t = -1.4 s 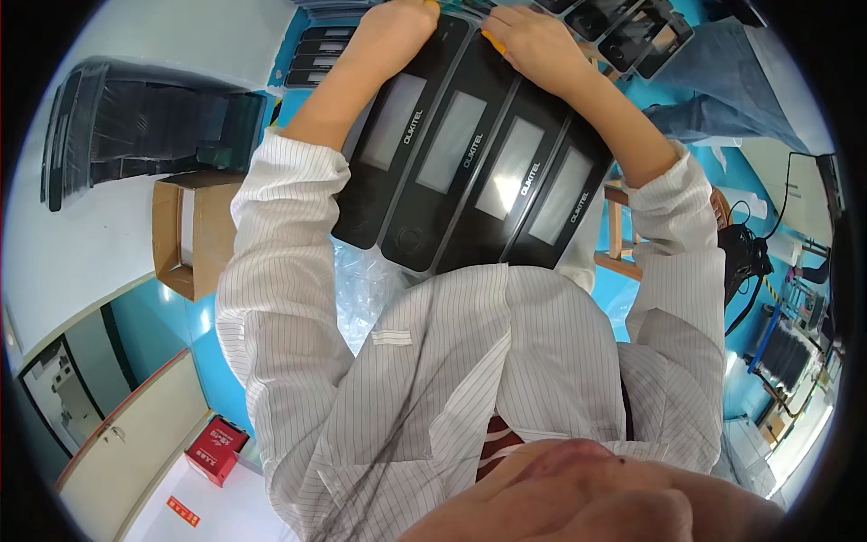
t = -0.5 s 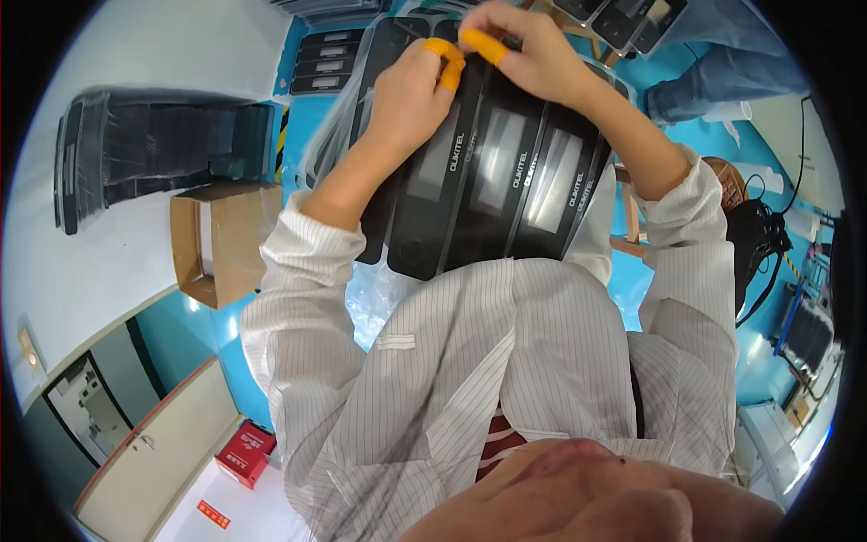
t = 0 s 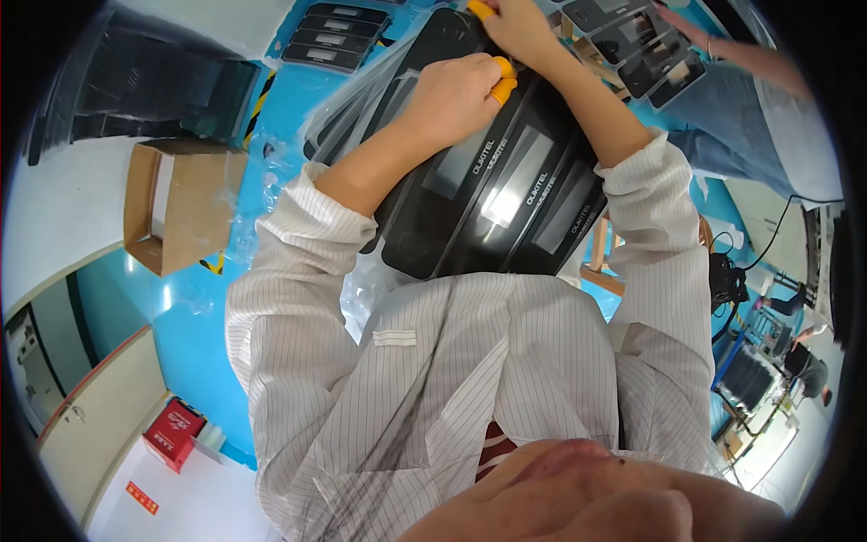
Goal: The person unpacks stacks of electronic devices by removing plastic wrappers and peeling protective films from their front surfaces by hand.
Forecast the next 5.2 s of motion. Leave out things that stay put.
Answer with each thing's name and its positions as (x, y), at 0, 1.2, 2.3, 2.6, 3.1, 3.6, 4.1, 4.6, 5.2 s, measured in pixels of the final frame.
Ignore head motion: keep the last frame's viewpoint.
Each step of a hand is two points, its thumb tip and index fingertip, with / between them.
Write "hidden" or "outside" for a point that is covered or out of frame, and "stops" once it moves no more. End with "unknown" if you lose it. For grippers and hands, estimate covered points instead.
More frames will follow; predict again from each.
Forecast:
black four-panel OUKITEL sheet: (490, 160) (494, 161) (492, 168) (490, 159) (486, 160) (489, 162) (487, 163) (502, 162) (530, 166)
clear protective film strips: (490, 88) (502, 89) (514, 106) (474, 192) (514, 80) (517, 88) (509, 79) (539, 157) (572, 190)
left hand: (500, 88)/(499, 76) (509, 86)/(511, 74) (517, 118)/(522, 99) (509, 213)/(480, 191) (520, 90)/(523, 68) (537, 89)/(509, 87) (523, 92)/(521, 80) (552, 165)/(536, 150) (563, 196)/(563, 188)
right hand: (464, 5)/(479, 4) (537, 24)/(545, 27) (570, 109)/(565, 83) (570, 81)/(570, 67) (563, 79)/(563, 66) (569, 79)/(567, 67) (572, 93)/(571, 82) (611, 116)/(612, 102) (627, 192)/(635, 179)

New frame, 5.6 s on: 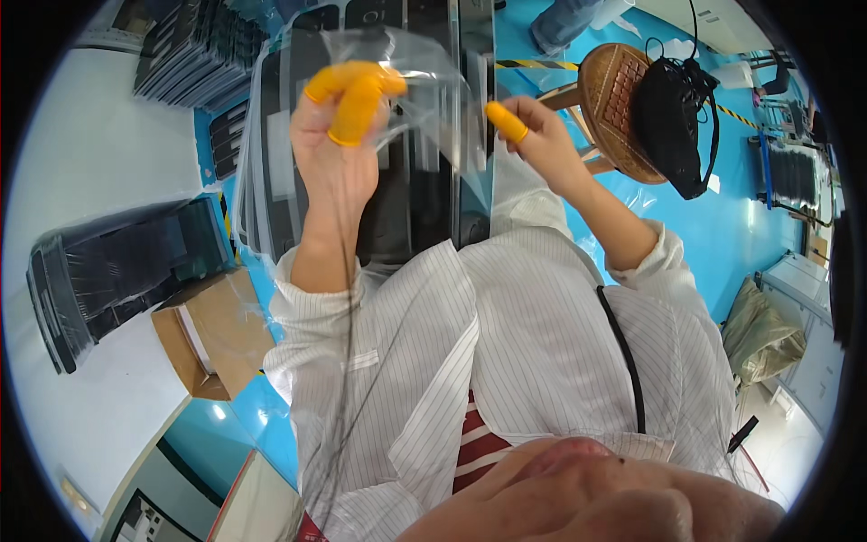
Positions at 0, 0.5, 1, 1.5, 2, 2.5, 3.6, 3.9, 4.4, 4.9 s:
black four-panel OUKITEL sheet: (400, 122) outside outside outside outside outside hidden hidden hidden hidden
clear protective film strips: (413, 102) (208, 307) (371, 353) hidden hidden hidden hidden hidden hidden hidden
clear protective film strips: hidden hidden hidden hidden hidden (339, 105) (347, 73) (381, 75) (385, 111) (383, 112)
left hand: (355, 105)/(365, 76) (188, 330)/(185, 311) (367, 317)/(369, 318) (273, 281)/(279, 279) (277, 81)/(269, 75) (344, 113)/(340, 96) (372, 68)/(351, 59) (392, 90)/(378, 68) (397, 106)/(382, 94) (380, 108)/(382, 86)
right hand: (493, 116)/(490, 115) outside outside outside (348, 40)/(316, 37) (346, 48)/(315, 51) (387, 28)/(381, 20) (409, 79)/(390, 72) (444, 25)/(435, 16) (464, 35)/(448, 25)

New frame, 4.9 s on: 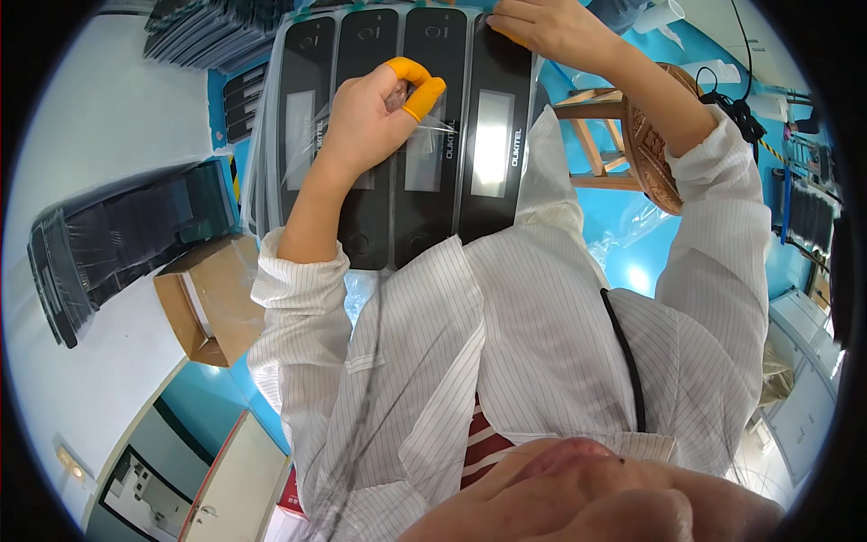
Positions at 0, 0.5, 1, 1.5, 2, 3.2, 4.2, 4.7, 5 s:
black four-panel OUKITEL sheet: (396, 138) (394, 142) (399, 133) (403, 52) outside outside hidden hidden hidden
black four-panel OUKITEL sheet: hidden hidden hidden (394, 196) (394, 196) (393, 133) (390, 136) (390, 140) (394, 133)
clear protective film strips: (413, 108) (413, 105) (438, 118) (333, 185) (380, 322) hidden hidden hidden hidden
clear protective film strips: hidden hidden hidden hidden hidden hidden (305, 325) (436, 70) (444, 112)
left hand: (411, 103)/(415, 79) (419, 101)/(419, 76) (437, 148)/(440, 122) (275, 241)/(276, 214) (363, 294)/(363, 292) (296, 48)/(293, 35) (346, 399)/(331, 362) (442, 91)/(426, 66) (468, 142)/(464, 105)
right hand: (515, 34)/(498, 20) (520, 39)/(509, 27) (537, 71)/(550, 51) outside unknown

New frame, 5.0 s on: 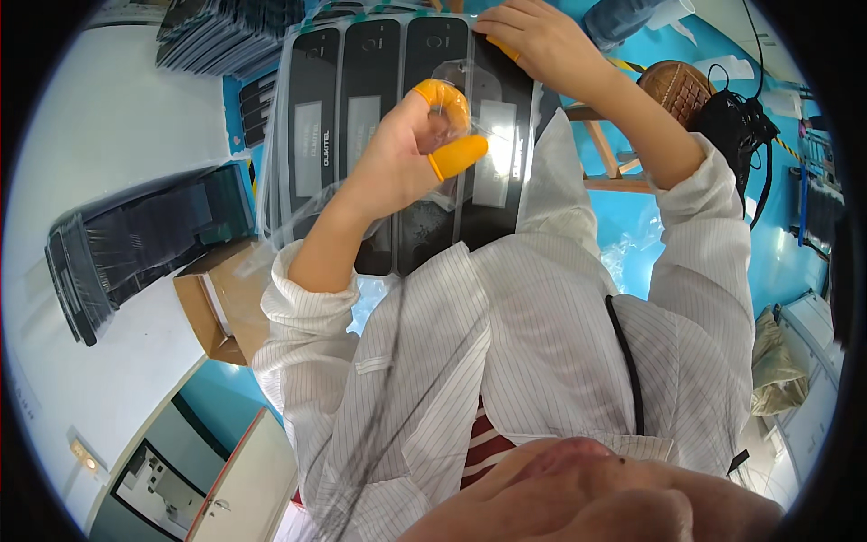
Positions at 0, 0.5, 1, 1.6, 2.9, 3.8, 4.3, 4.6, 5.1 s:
black four-panel OUKITEL sheet: (400, 144) (401, 147) (405, 166) (409, 207) outside outside hidden hidden hidden
clear protective film strips: (447, 122) (433, 84) (413, 163) (315, 286) hidden hidden hidden hidden hidden
left hand: (471, 152)/(466, 114) (472, 109)/(435, 71) (375, 170)/(397, 164) (176, 311)/(217, 321) (280, 105)/(273, 88) (307, 47)/(303, 46) (346, 48)/(337, 43) (353, 54)/(343, 52) (363, 39)/(359, 28)
right hand: (504, 43)/(499, 33) (521, 47)/(503, 34) (549, 142)/(542, 149) (498, 170)/(469, 170) outside (372, 33)/(360, 27) (433, 33)/(399, 14) (450, 32)/(415, 11) (434, 35)/(426, 24)

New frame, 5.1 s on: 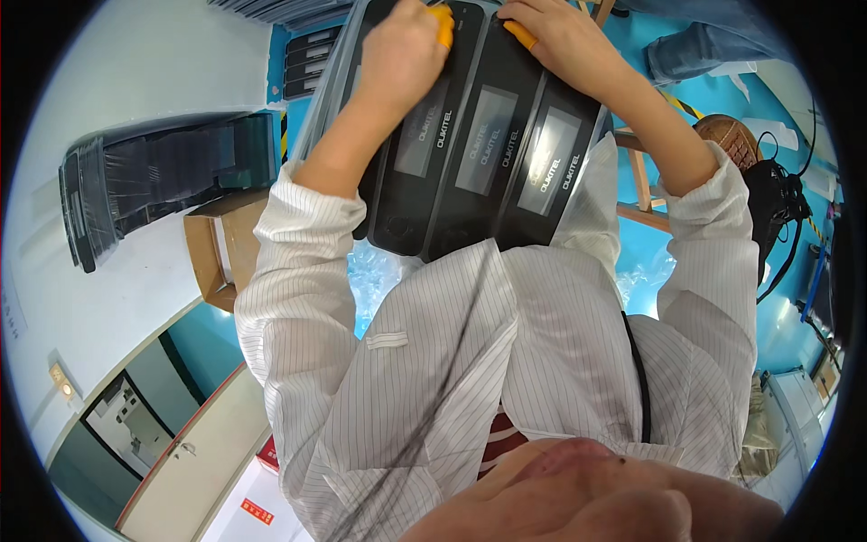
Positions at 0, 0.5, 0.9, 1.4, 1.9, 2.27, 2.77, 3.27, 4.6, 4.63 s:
black four-panel OUKITEL sheet: (455, 130) (461, 131) (468, 143) (468, 138) (471, 147) (463, 123) outside outside outside outside
clear protective film strips: (440, 27) (469, 63) (524, 119) (529, 121) (551, 138) (557, 116) (272, 235) (375, 309) hidden hidden
left hand: (443, 17)/(441, 5) (476, 65)/(470, 53) (509, 146)/(514, 104) (527, 124)/(514, 112) (556, 143)/(534, 113) (544, 146)/(557, 122) (299, 265)/(298, 260) (404, 323)/(402, 319) (389, 18)/(383, 12) (388, 18)/(382, 12)
right hand: (516, 31)/(509, 18) (536, 41)/(534, 27) (548, 153)/(546, 135) (596, 62)/(594, 51) (562, 169)/(561, 158) (601, 91)/(577, 82) unknown

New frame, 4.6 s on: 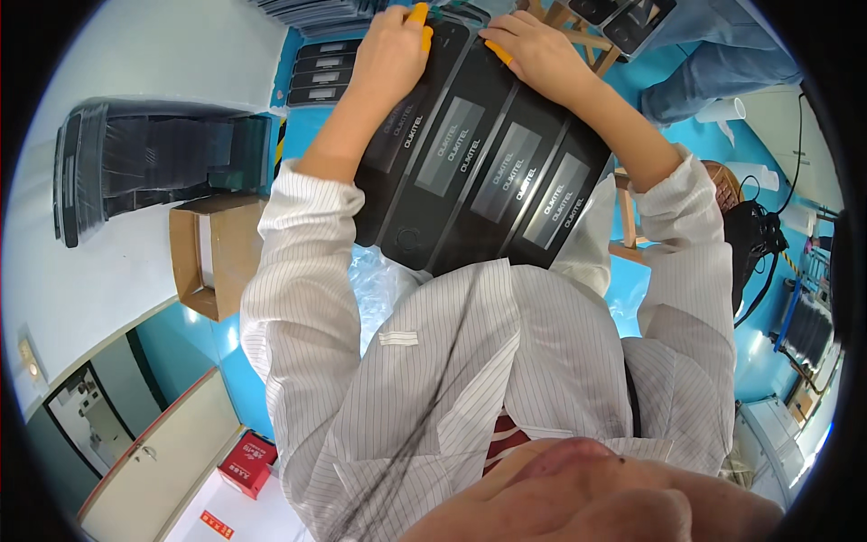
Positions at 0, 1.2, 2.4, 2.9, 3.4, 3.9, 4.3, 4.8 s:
clear protective film strips: hidden (475, 95) (479, 141) (503, 86) (510, 107) (535, 109) (524, 130) (515, 141)
left hand: (428, 38)/(422, 32) (434, 36)/(432, 31) (500, 156)/(486, 127) (521, 108)/(525, 60) (538, 136)/(516, 90) (547, 125)/(540, 93) (543, 139)/(541, 124) (514, 147)/(515, 136)
right hand: (512, 56)/(484, 28) (515, 131)/(500, 114) (553, 78)/(550, 64) (557, 76)/(559, 66) (594, 91)/(595, 79) (595, 109)/(596, 97) (626, 123)/(628, 103) (631, 128)/(633, 119)

